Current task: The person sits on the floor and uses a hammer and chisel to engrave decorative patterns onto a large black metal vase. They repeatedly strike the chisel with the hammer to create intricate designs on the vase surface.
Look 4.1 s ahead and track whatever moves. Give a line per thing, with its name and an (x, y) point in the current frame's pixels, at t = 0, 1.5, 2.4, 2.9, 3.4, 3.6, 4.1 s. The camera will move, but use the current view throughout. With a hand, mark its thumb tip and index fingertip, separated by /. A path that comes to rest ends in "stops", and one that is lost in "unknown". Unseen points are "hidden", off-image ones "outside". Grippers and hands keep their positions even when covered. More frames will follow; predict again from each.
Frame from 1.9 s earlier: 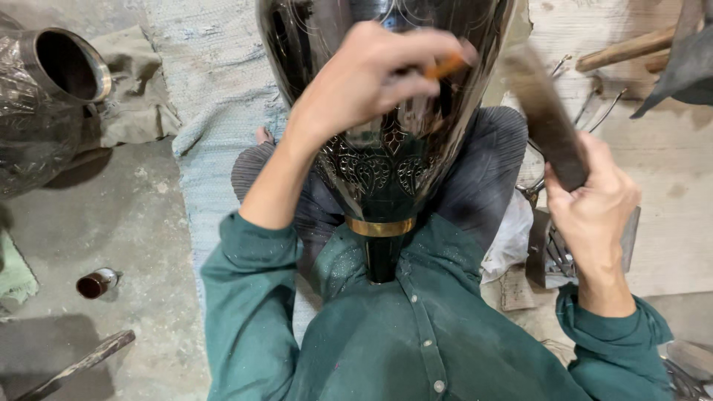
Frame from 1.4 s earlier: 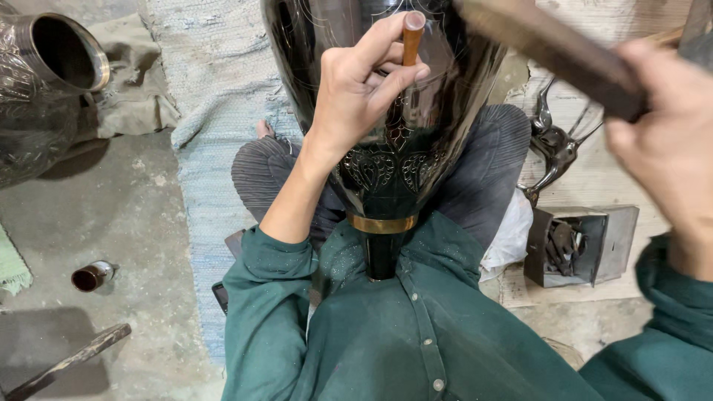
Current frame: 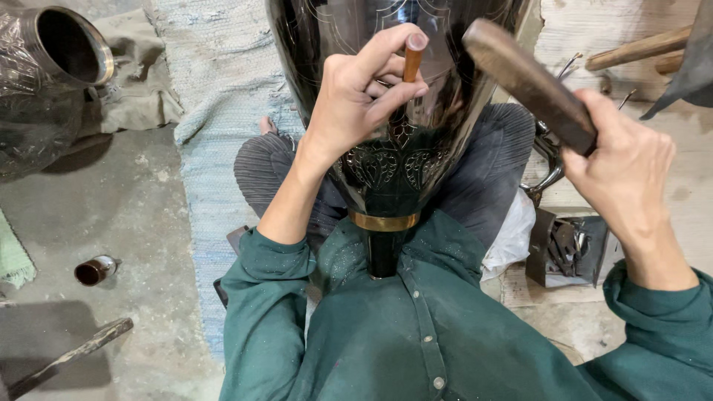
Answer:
orange-handled chisel: (411, 67) (437, 73) (457, 116) (463, 110) (456, 97) (439, 81) (388, 76)
flat wooden mallet stick: (533, 89) (596, 79) (518, 166) (572, 166) (540, 127) (540, 98) (577, 34)
left hand: (423, 82)/(421, 33) (438, 99)/(449, 42) (441, 130)/(483, 102) (446, 123)/(493, 99) (438, 110)/(477, 79) (431, 99)/(453, 58) (405, 86)/(389, 52)
right hand: (567, 129)/(574, 94) (598, 124)/(613, 95) (523, 186)/(549, 164) (519, 170)/(546, 160) (551, 157)/(570, 134) (582, 136)/(592, 109) (610, 70)/(589, 32)

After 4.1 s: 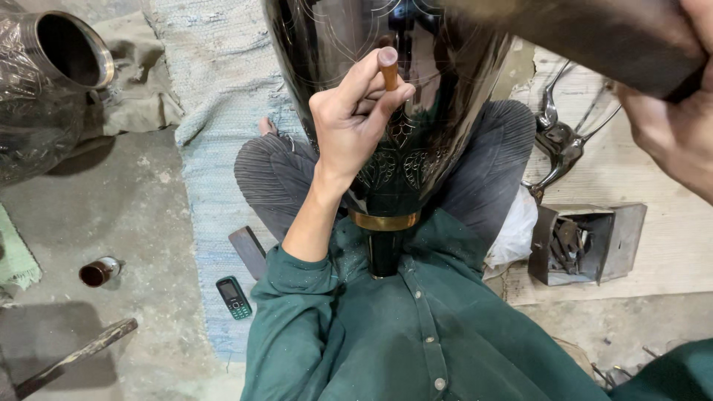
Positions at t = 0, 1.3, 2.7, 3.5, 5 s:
orange-handled chisel: (391, 77) (405, 63) (369, 94) (432, 66) (450, 66)
flat wooden mallet stick: (585, 33) (554, 41) (495, 42) (619, 57) (550, 115)
left hand: (408, 86)/(392, 52) (420, 80)/(411, 26) (394, 88)/(362, 75) (438, 88)/(441, 42) (444, 91)/(465, 47)
right hand: (618, 71)/(598, 32) (625, 77)/(613, 32) (611, 37)/(569, 6) (640, 113)/(634, 69) (565, 161)/(590, 123)

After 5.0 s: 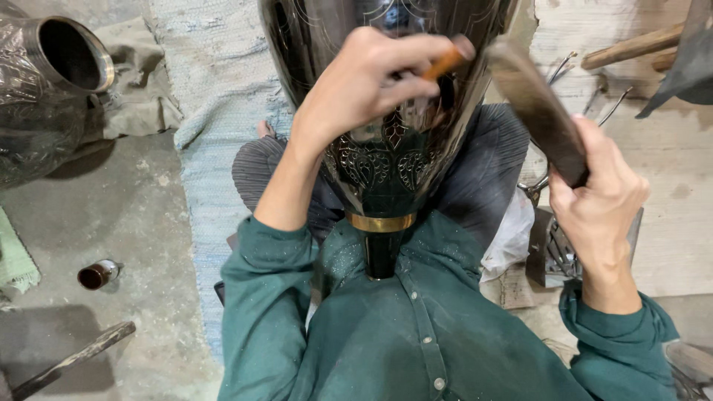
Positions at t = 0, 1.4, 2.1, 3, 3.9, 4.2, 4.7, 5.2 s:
orange-handled chisel: (440, 66) (364, 96) (392, 82) (388, 94) (446, 103) (457, 127) (435, 96) (424, 103)
flat wooden mallet stick: (540, 114) (496, 53) (511, 38) (534, 47) (601, 143) (514, 159) (588, 125) (504, 103)
left hand: (435, 90)/(454, 47) (386, 96)/(355, 76) (402, 96)/(391, 69) (402, 101)/(387, 76) (435, 119)/(471, 88) (434, 131)/(477, 115) (428, 116)/(451, 82) (420, 116)/(431, 88)
right hand: (556, 159)/(579, 120) (608, 95)/(564, 34) (631, 82)/(577, 17) (625, 96)/(590, 40) (525, 168)/(554, 151) (518, 173)/(540, 156) (568, 152)/(586, 122) (572, 136)/(570, 97)

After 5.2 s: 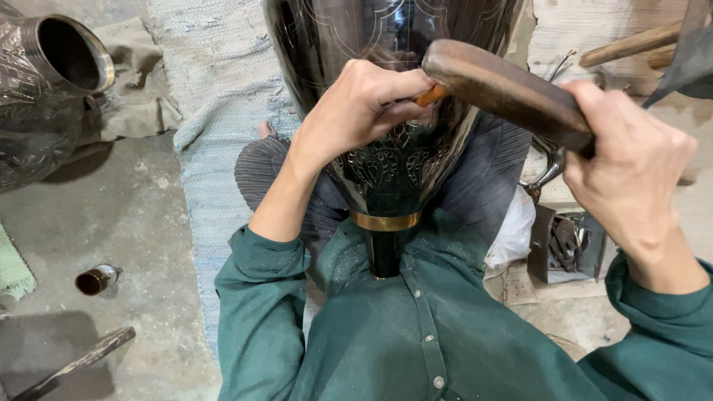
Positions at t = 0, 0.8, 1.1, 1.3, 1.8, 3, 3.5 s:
orange-handled chisel: (429, 97) (437, 114) (387, 65) (447, 94) (466, 106) (468, 132) (451, 97)
flat wooden mallet stick: (510, 96) (526, 141) (537, 137) (530, 166) (467, 157) (543, 187) (506, 170)
left hand: (425, 111)/(436, 82) (421, 124)/(446, 96) (410, 90)/(411, 50) (443, 113)/(464, 71) (451, 125)/(491, 89) (447, 144)/(480, 124) (447, 124)/(479, 89)
right hand: (580, 128)/(578, 87) (543, 160)/(571, 132) (512, 183)/(533, 156) (487, 198)/(506, 189) (463, 203)/(476, 189) (486, 209)/(504, 198) (482, 210)/(497, 198)

